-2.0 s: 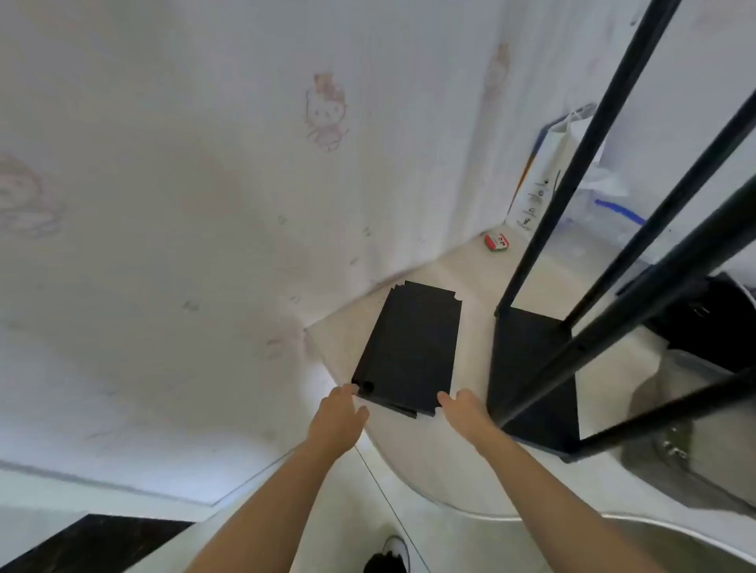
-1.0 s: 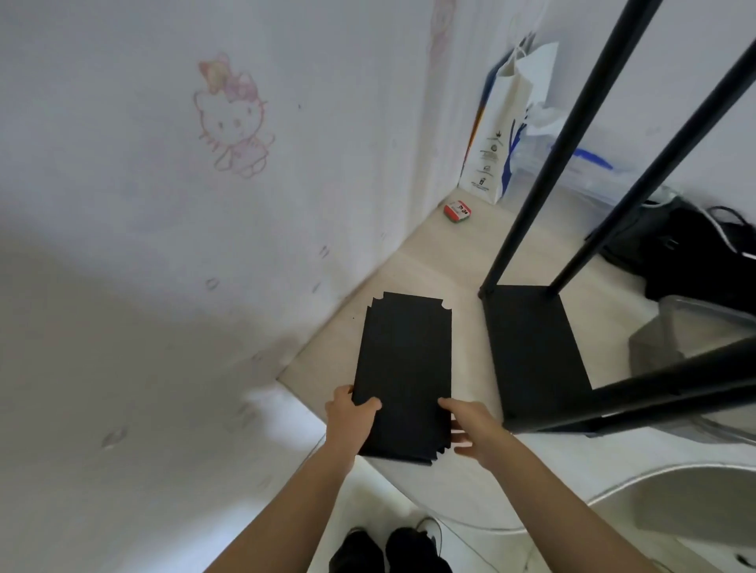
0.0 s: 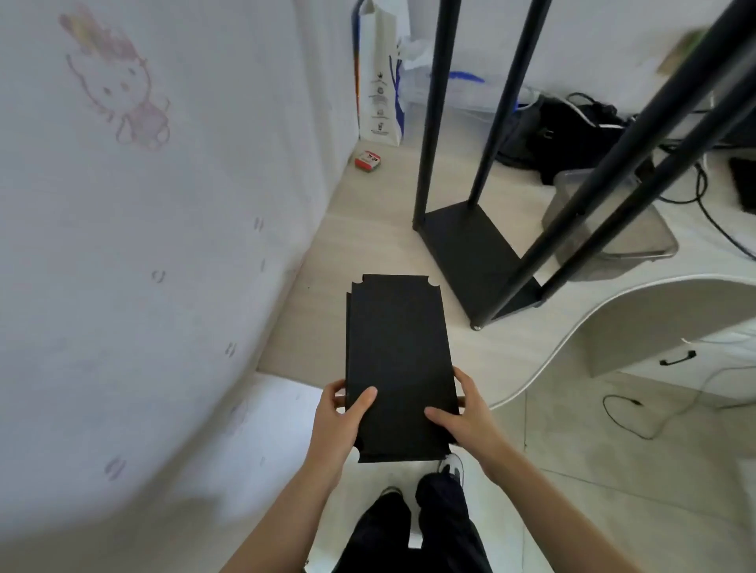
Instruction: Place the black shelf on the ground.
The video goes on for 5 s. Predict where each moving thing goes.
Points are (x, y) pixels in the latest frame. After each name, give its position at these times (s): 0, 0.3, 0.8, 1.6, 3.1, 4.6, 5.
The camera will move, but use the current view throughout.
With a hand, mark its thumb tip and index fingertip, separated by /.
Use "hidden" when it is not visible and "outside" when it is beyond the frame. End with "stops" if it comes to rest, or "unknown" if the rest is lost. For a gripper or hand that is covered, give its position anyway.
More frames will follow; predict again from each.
stack of black shelf panels: (398, 366) (443, 420) (645, 553) outside outside outside outside
left hand: (370, 385)/(354, 381) (416, 445)/(394, 425) (595, 561)/(569, 494) outside outside/(648, 562) outside/(632, 557) outside
right hand: (424, 408)/(447, 368) (466, 481)/(490, 433) outside outside outside outside outside

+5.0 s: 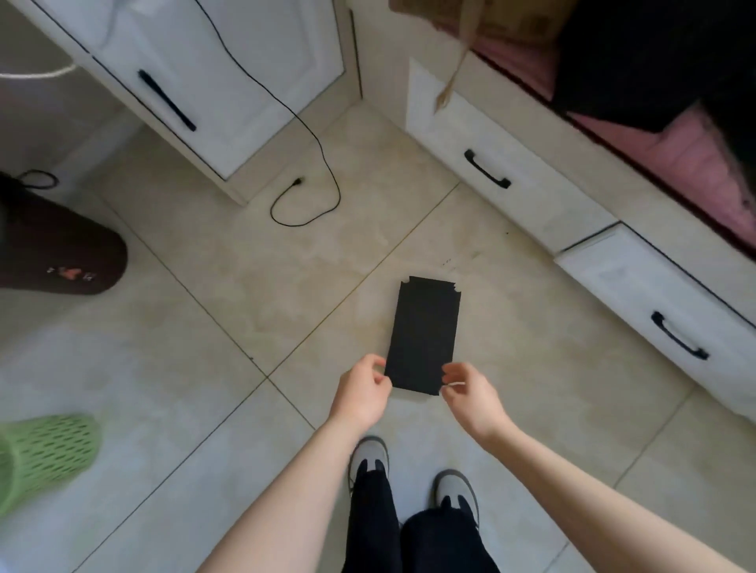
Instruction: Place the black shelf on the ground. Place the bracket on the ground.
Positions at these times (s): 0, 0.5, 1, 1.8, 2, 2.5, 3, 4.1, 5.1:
left hand: (380, 377)/(383, 364) outside unknown
right hand: (449, 393)/(444, 373) outside/(376, 525) unknown

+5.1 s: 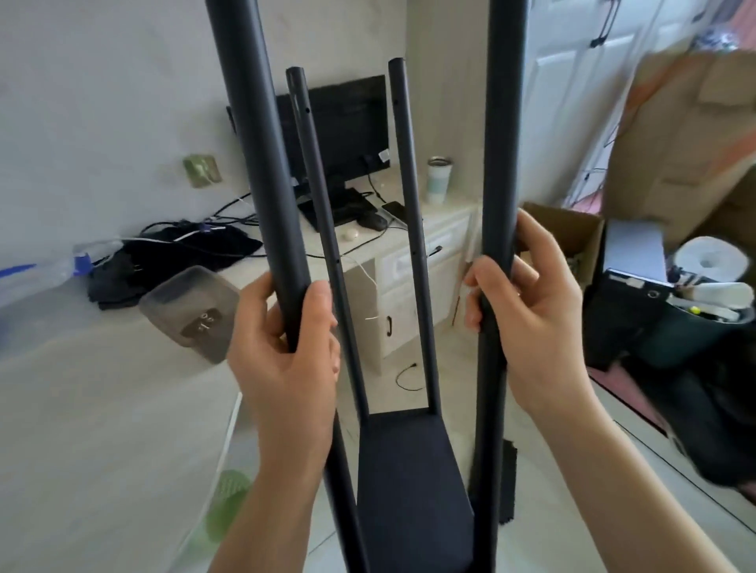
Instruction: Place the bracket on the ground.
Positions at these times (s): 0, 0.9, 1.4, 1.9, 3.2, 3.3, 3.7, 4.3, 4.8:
black four-pole bracket frame: (413, 490) (618, 505) (686, 564) outside (649, 558) (649, 559) (646, 563) (645, 558) (635, 554)
left hand: (316, 283)/(310, 280) (660, 349)/(652, 349) (746, 437)/outside (738, 504)/outside (678, 554)/(663, 534) (677, 563)/(665, 538) outside/(658, 568) outside/(654, 560) (671, 562)/(658, 544)
right hand: (480, 260)/(500, 206) outside outside outside outside outside outside outside outside

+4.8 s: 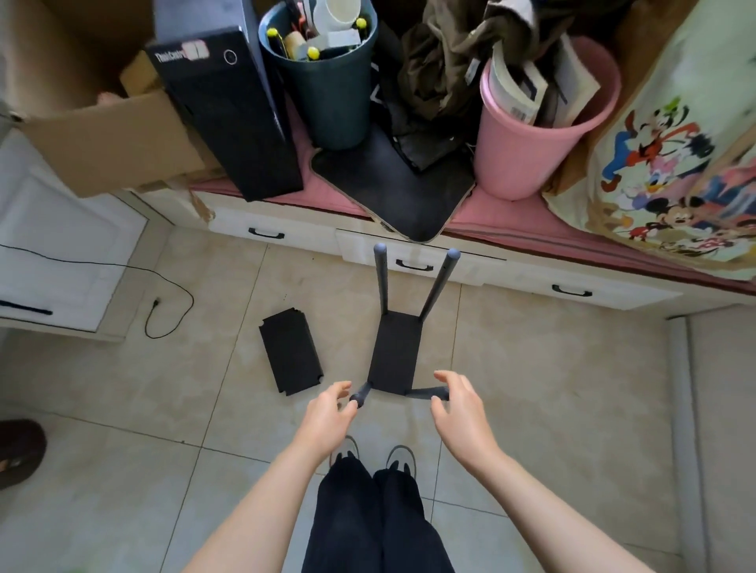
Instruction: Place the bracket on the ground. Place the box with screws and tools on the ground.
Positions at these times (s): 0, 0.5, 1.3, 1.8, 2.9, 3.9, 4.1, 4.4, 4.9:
left hand: (353, 398)/(348, 379) (198, 484)/(207, 463) outside outside outside outside outside outside outside
right hand: (439, 396)/(433, 373) (275, 446)/(270, 417) outside outside outside outside outside outside outside

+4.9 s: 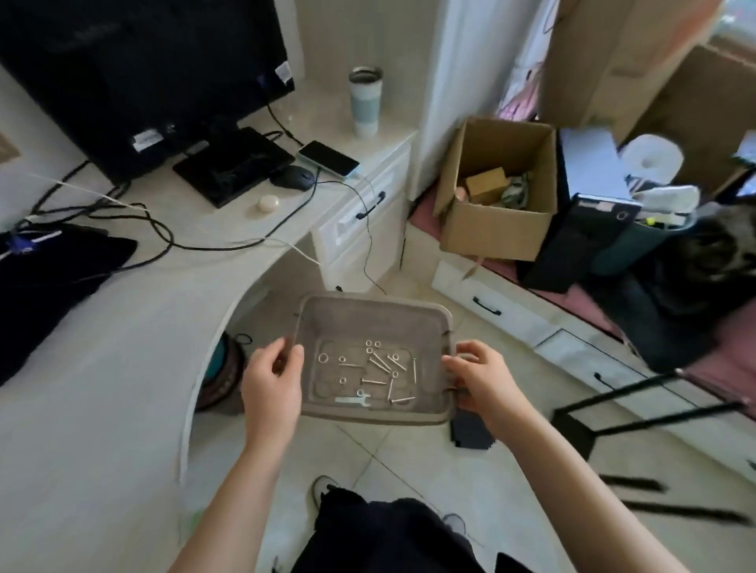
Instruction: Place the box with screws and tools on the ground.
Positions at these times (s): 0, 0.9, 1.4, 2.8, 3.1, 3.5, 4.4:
translucent plastic box of screws and tools: (373, 359) outside outside outside outside (672, 544) (651, 536)
left hand: (293, 345)/(284, 338) (692, 390)/(673, 375) outside outside (702, 555)/(696, 557) (636, 528)/(633, 532) (626, 517)/(613, 513)
right hand: (443, 356)/(446, 351) outside outside outside outside outside/(722, 564) (691, 556)/(712, 568)

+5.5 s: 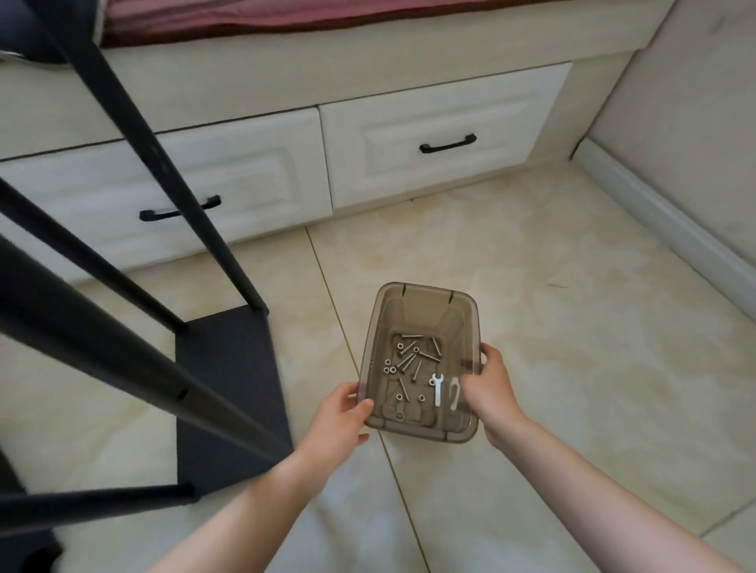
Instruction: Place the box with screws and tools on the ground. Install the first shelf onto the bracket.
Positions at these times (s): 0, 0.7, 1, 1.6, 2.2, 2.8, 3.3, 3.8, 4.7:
black four-pole bracket frame: (230, 396) (230, 396) (230, 396) (230, 396) (229, 406) (230, 444) (231, 422) (222, 431) (217, 446)
translucent plastic box of screws and tools: (421, 362) (418, 341) stops
left hand: (364, 401)/(370, 391) (348, 401)/(349, 383) (287, 494)/(295, 467) outside outside outside outside outside outside
right hand: (453, 377)/(471, 344) (469, 350)/(488, 319) (441, 374)/(438, 334) (185, 430)/(201, 360) outside/(67, 433) outside (106, 358)/(141, 290) (136, 143)/(164, 123) (150, 400)/(186, 332)

